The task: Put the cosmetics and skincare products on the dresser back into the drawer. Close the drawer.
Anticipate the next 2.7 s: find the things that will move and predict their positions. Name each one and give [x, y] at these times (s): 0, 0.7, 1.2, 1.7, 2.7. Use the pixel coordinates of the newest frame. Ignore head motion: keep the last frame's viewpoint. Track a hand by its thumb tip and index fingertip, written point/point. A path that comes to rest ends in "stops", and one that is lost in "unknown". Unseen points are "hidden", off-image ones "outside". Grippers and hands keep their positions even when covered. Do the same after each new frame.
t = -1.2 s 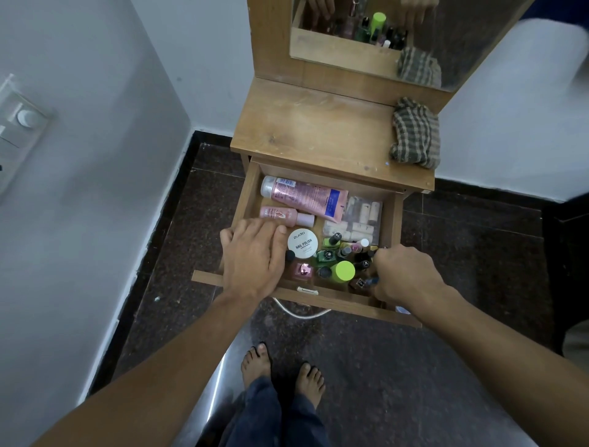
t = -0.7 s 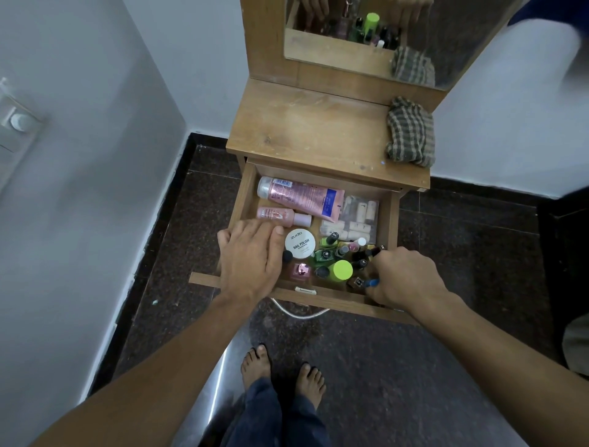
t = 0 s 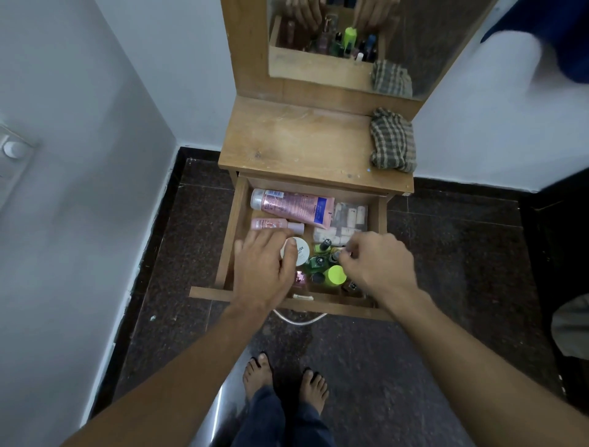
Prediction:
wooden drawer with metal handle: [304, 257] [304, 257] [303, 265] [306, 239] [313, 203]
left hand: [289, 239]/[289, 236] [299, 288]/[312, 306] [279, 312]/[277, 318] [287, 282]/[289, 292] [294, 208]/[298, 215]
right hand: [343, 248]/[350, 254] [339, 299]/[334, 304] [316, 328]/[310, 328] [311, 294]/[306, 295] [319, 223]/[317, 220]

